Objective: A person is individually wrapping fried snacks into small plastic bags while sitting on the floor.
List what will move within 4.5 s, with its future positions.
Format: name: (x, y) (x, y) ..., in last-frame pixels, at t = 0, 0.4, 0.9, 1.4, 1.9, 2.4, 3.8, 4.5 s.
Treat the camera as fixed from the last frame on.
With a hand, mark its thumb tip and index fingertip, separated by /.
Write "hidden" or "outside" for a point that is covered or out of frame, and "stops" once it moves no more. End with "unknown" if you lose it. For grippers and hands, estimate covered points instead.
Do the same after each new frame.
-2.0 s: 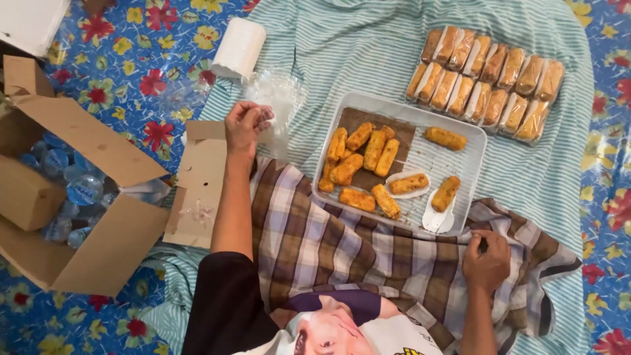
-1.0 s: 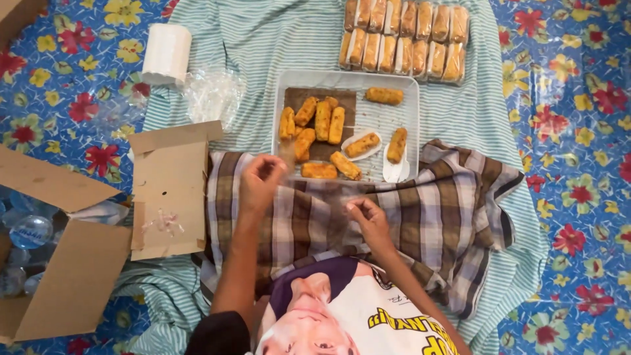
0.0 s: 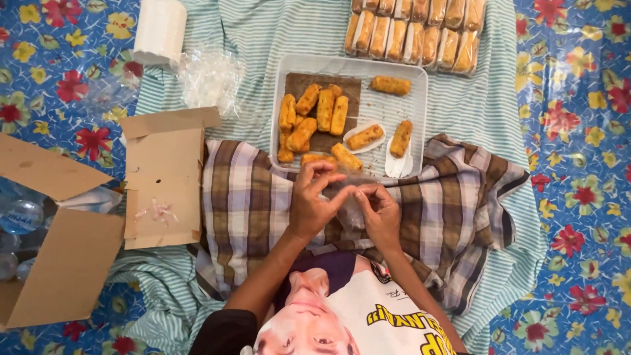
small clear plastic bag: (351, 201) (344, 201) (346, 211) (346, 213) (347, 212) (348, 211) (334, 202) (333, 203)
left hand: (354, 186)/(343, 176) (314, 175)/(312, 174) (181, 195)/(178, 194) (154, 215)/(156, 212) (140, 229)/(146, 229) (159, 235)/(129, 231) (328, 169)/(325, 174) (307, 161)/(309, 170)
right hand: (356, 191)/(356, 193) (359, 193)/(358, 195) (351, 198)/(351, 199) (347, 200)/(348, 201) (350, 197)/(351, 198) (353, 197)/(353, 199) (352, 216)/(357, 200) (357, 205)/(355, 207)

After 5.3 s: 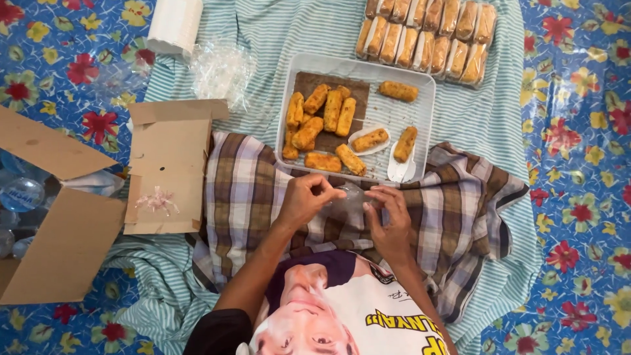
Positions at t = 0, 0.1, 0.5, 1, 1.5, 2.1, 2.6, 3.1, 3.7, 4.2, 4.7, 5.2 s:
small clear plastic bag: (350, 205) (351, 206) (351, 210) (352, 214) (351, 216) (351, 219) (345, 216) (346, 215) (342, 218) (344, 202) stops
left hand: (345, 193)/(335, 194) (351, 197)/(338, 196) (354, 184)/(347, 193) (348, 189)/(345, 186) (353, 196)/(354, 177) (350, 195)/(347, 193) (348, 185)/(342, 190) (346, 187)/(341, 193) (343, 178)/(335, 196) (339, 177)/(339, 164) (346, 194)/(349, 188) (340, 186)/(340, 187)
right hand: (366, 203)/(367, 193) (366, 199)/(367, 188) (355, 195)/(358, 191) (370, 184)/(366, 198) (363, 187)/(366, 203) (368, 187)/(373, 200) (357, 191)/(355, 194) (364, 183)/(360, 202) (359, 193)/(353, 184) (357, 182)/(354, 191) (348, 185)/(351, 194) (353, 192)/(346, 183)

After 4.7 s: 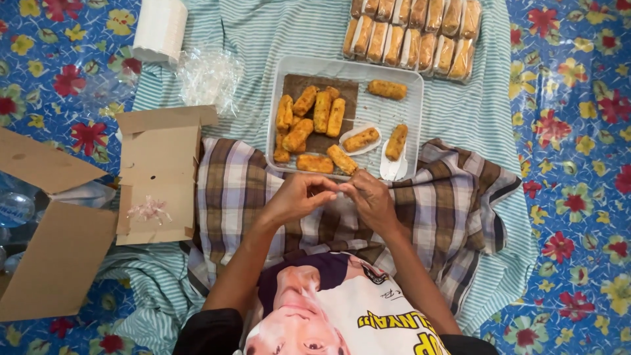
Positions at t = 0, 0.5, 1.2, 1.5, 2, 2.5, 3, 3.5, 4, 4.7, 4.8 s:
small clear plastic bag: (341, 205) (338, 203) (335, 189) (334, 189) (358, 180) (384, 178) (403, 177) (438, 174) (460, 170) (472, 159) (474, 157)
left hand: (339, 195)/(342, 188) (333, 187)/(333, 188) (324, 187)/(331, 195) (322, 193)/(329, 194) (325, 191)/(337, 165) (344, 197)/(362, 169) (365, 206)/(372, 178) (363, 160)/(357, 130) (359, 148)/(356, 119) (362, 152)/(355, 140) (363, 154)/(357, 144)
right hand: (341, 185)/(345, 195) (346, 193)/(338, 184) (341, 194)/(340, 191) (343, 193)/(340, 191) (315, 248)/(312, 222) (416, 171)/(402, 154) (408, 173)/(397, 160) (446, 171)/(434, 159) (465, 170)/(451, 159) (482, 159)/(465, 146) (485, 156)/(468, 143)

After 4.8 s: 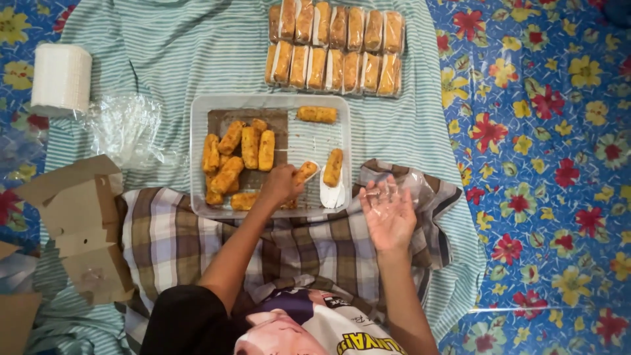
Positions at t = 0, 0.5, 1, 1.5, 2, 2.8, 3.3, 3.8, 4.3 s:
small clear plastic bag: (398, 190) (379, 197) (355, 213) (352, 217) (333, 215) (319, 209) (304, 218) (283, 234) (282, 242)
fried snack on white paper liner: (303, 175) (297, 226) (286, 252) (280, 256) (288, 249) (305, 219) (295, 226) (281, 244) (284, 249)
left hand: (303, 186)/(297, 175) (289, 246)/(287, 221) (273, 272)/(272, 251) (267, 277)/(263, 259) (281, 268)/(274, 251) (275, 253)/(269, 241) (264, 264)/(249, 243) (254, 296)/(246, 295) (251, 295)/(247, 294)
right hand: (409, 188)/(391, 177) (393, 193)/(370, 179) (364, 206)/(338, 189) (360, 211)/(331, 191) (318, 223)/(310, 198) (310, 207)/(310, 186) (291, 230)/(286, 208) (286, 258)/(281, 208) (285, 237)/(291, 198)

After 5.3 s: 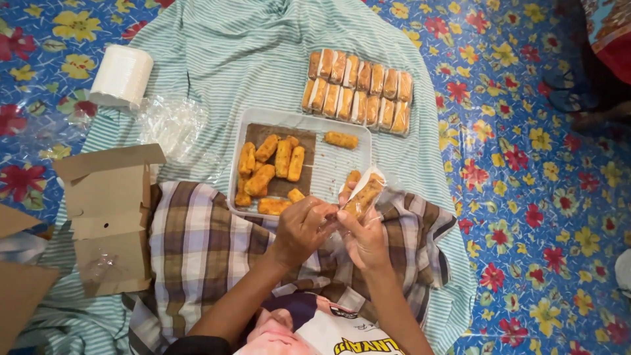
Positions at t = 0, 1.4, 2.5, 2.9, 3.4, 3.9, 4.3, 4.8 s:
small clear plastic bag: (364, 194) (351, 239) (336, 232) (334, 232) (332, 238) (326, 248) (320, 252) (313, 247)
fried snack on white paper liner: (363, 195) (348, 237) (333, 231) (332, 232) (331, 237) (324, 247) (318, 251) (305, 240)
left hand: (343, 215)/(331, 211) (339, 229)/(329, 194) (320, 213)/(313, 219) (320, 215)/(312, 221) (307, 219)/(309, 209) (326, 266)/(334, 215) (323, 267)/(329, 234) (309, 255)/(306, 232)
right hand: (340, 214)/(351, 185) (343, 268)/(335, 242) (355, 234)/(358, 243) (352, 232)/(360, 241) (351, 240)/(360, 247) (347, 247)/(352, 253) (345, 248)/(349, 258) (348, 256)/(334, 264)

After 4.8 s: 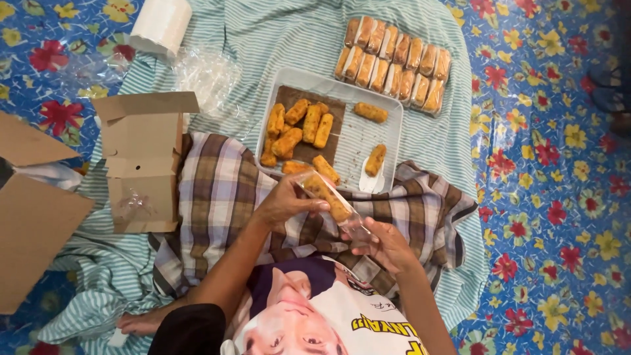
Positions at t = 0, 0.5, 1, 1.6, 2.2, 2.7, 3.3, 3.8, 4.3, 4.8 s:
small clear plastic bag: (333, 205) (344, 205) (346, 207) (386, 175) (402, 174) (400, 178) (406, 173) (405, 168) (408, 165) (413, 171)
fried snack on white paper liner: (326, 197) (341, 201) (348, 206) (396, 165) (412, 170) (410, 173) (411, 172) (410, 167) (414, 163) (419, 169)
left hand: (330, 209)/(329, 188) (351, 218)/(352, 195) (351, 207)/(351, 188) (340, 166)/(339, 160) (371, 192)/(378, 170) (369, 198)/(369, 196) (379, 193)/(381, 183) (383, 183)/(381, 185) (388, 190)/(380, 188) (376, 185)/(373, 185)
right hand: (367, 219)/(351, 226) (348, 226)/(354, 191) (339, 231)/(339, 202) (391, 181)/(387, 160) (390, 202)/(409, 162) (385, 201)/(406, 164) (377, 195)/(405, 169) (376, 186)/(403, 163) (383, 180)/(409, 161) (384, 185)/(420, 158)

